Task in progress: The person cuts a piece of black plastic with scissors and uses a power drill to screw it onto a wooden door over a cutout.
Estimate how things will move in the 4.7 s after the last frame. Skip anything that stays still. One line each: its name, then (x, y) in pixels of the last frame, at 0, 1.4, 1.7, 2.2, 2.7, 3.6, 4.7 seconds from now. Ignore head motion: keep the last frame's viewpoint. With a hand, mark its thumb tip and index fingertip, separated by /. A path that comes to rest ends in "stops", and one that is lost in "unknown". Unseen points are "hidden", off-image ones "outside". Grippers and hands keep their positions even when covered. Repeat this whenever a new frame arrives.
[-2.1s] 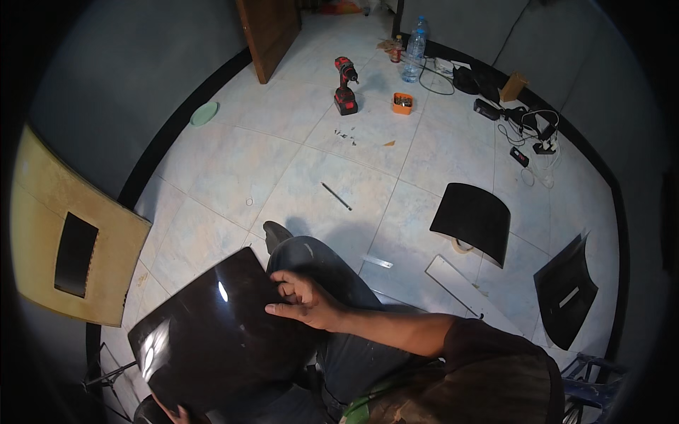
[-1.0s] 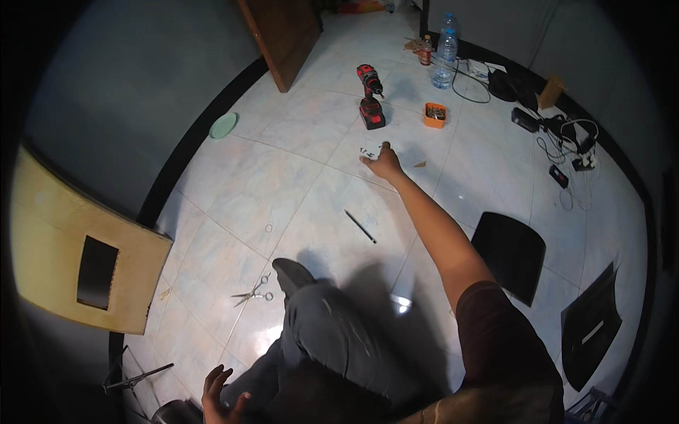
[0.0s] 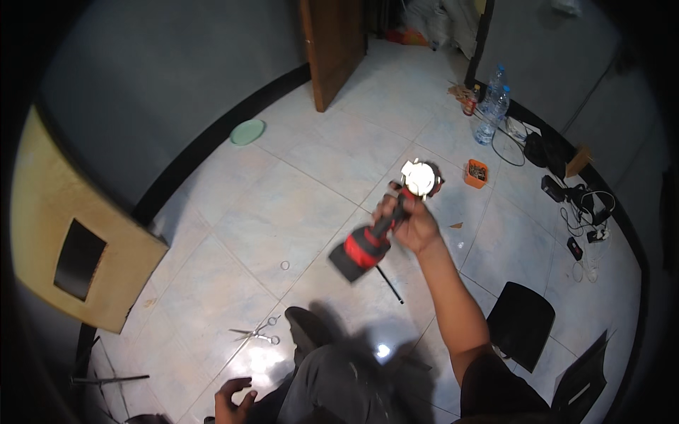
red and black cordless drill: (395, 212) (175, 423) (192, 399) (187, 405) outside outside (262, 353)
left hand: (254, 394)/(248, 383) (264, 412)/(236, 380) (271, 407)/(247, 378) (255, 407)/(225, 379) (181, 421)/(176, 403) (195, 423)/(185, 402) outside
right hand: (408, 202)/(392, 185) (211, 383)/(206, 375) (224, 370)/(221, 363) (234, 380)/(227, 372) (259, 417)/(246, 408) (247, 421)/(231, 408) (237, 322)/(239, 308)

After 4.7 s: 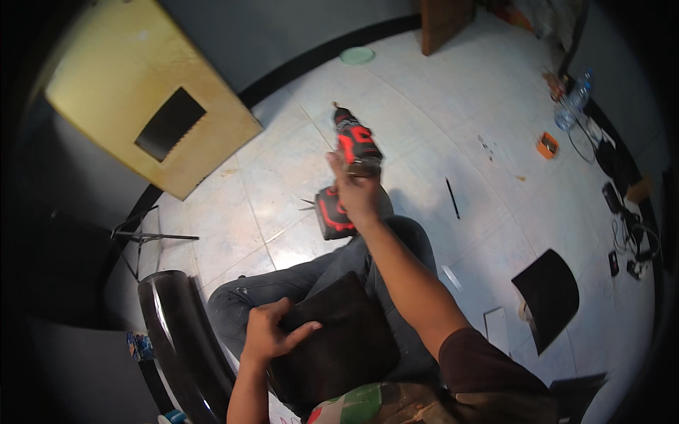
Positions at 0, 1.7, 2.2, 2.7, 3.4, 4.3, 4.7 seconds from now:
glossy black plastic sheet: (334, 339) (124, 243) (233, 146) (194, 6) (116, 146) (156, 154) (169, 142)
red and black cordless drill: (350, 172) (522, 228) (522, 228) (522, 228) (522, 228) hidden hidden
left hand: (317, 327)/(287, 319) (91, 217)/(72, 198) (229, 122)/(219, 96) outside (123, 105)/(114, 106) (129, 193)/(117, 190) (141, 162)/(135, 162)
right hand: (331, 159)/(336, 152) (495, 252)/(517, 251) (453, 310)/(482, 299) (451, 306)/(475, 295) (442, 219)/(455, 213) (172, 114)/(175, 109) (194, 108)/(197, 107)

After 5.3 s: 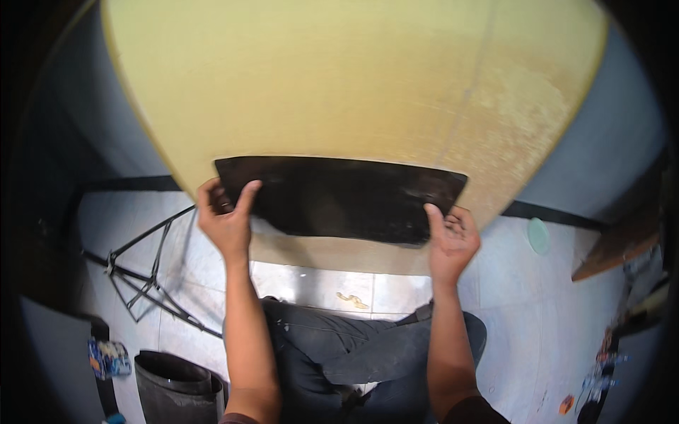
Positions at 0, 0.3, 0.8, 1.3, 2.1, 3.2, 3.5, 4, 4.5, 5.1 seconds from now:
glossy black plastic sheet: (339, 199) (335, 200) (341, 199) (348, 199) (342, 193) (350, 197) (338, 192) (327, 184) (333, 185) (334, 189)
left hand: (252, 181)/(227, 181) (257, 182)/(230, 183) (250, 183)/(218, 183) (252, 181)/(220, 178) (300, 197)/(232, 171) (331, 216)/(252, 166) (336, 216)/(259, 164) (344, 214)/(273, 158) (333, 198)/(270, 156) (303, 181)/(233, 157)
right hand: (433, 206)/(442, 210) (436, 208)/(448, 219) (432, 206)/(445, 217) (430, 205)/(444, 220) (435, 201)/(448, 219) (432, 204)/(452, 222) (439, 207)/(461, 186) (398, 199)/(453, 171) (395, 201)/(455, 173) (391, 205)/(451, 174)

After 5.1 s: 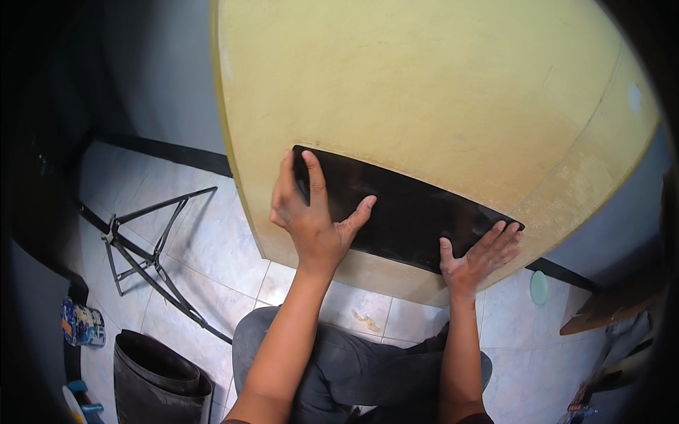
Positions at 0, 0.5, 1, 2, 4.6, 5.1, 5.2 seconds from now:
glossy black plastic sheet: (401, 213) (428, 226) (437, 224) (444, 225) hidden hidden hidden
left hand: (373, 198)/(310, 152) (394, 206)/(363, 160) (446, 206)/(400, 165) (482, 212)/(444, 196) unknown
right hand: (439, 237)/(503, 221) (443, 244)/(502, 226) (464, 244)/(496, 221) (479, 251)/(502, 233) outside outside unknown

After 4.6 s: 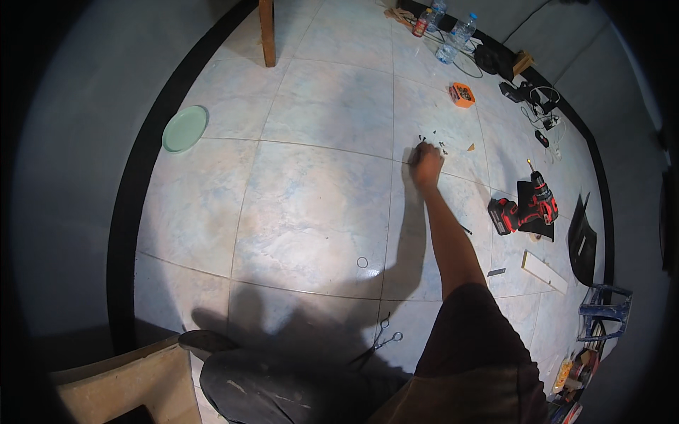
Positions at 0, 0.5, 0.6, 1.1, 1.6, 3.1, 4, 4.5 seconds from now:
red and black cordless drill: (529, 208) (529, 208) (529, 208) (526, 201) (486, 192) (256, 388) stops
small screw: hidden hidden hidden hidden hidden (204, 314) (207, 341) (212, 340)
right hand: (417, 151)/(418, 147) (496, 162)/(494, 157) (543, 153)/(542, 148) (527, 184)/(543, 184) (481, 180)/(486, 171) (201, 312)/(203, 307) (204, 339)/(201, 338) (206, 344)/(193, 319)

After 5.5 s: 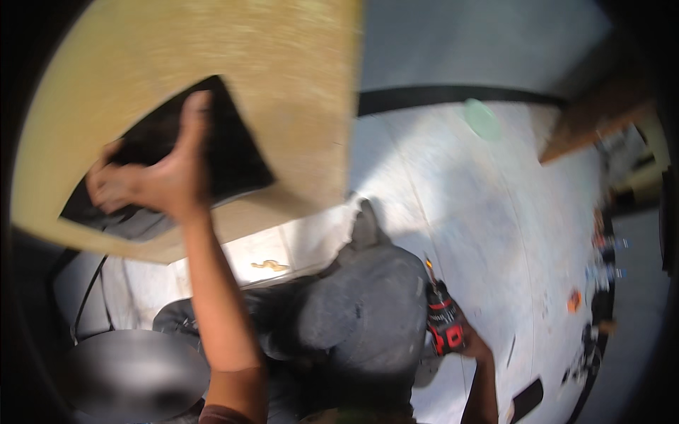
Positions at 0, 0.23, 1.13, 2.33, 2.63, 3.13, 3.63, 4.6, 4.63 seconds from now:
glossy black plastic sheet: (170, 164) (154, 177) (150, 184) (145, 181) stops
red and black cordless drill: (443, 324) (444, 317) (534, 312) (301, 250) (301, 249) (285, 253) (277, 254) (270, 255) (269, 255)
small screw: (427, 248) (427, 247) (574, 176) (256, 84) (256, 85) (239, 83) stops
left hand: (199, 97)/(119, 139) (212, 99)/(124, 144) (223, 96)/(125, 143) (221, 99)/(124, 141) (220, 99)/(123, 142) (221, 97)/(122, 142) stops
right hand: (441, 349)/(447, 304) (425, 333)/(436, 309) (505, 301)/(515, 280) (290, 258)/(291, 244) (297, 260)/(290, 242) (281, 255)/(278, 248) (282, 254)/(274, 243) stops

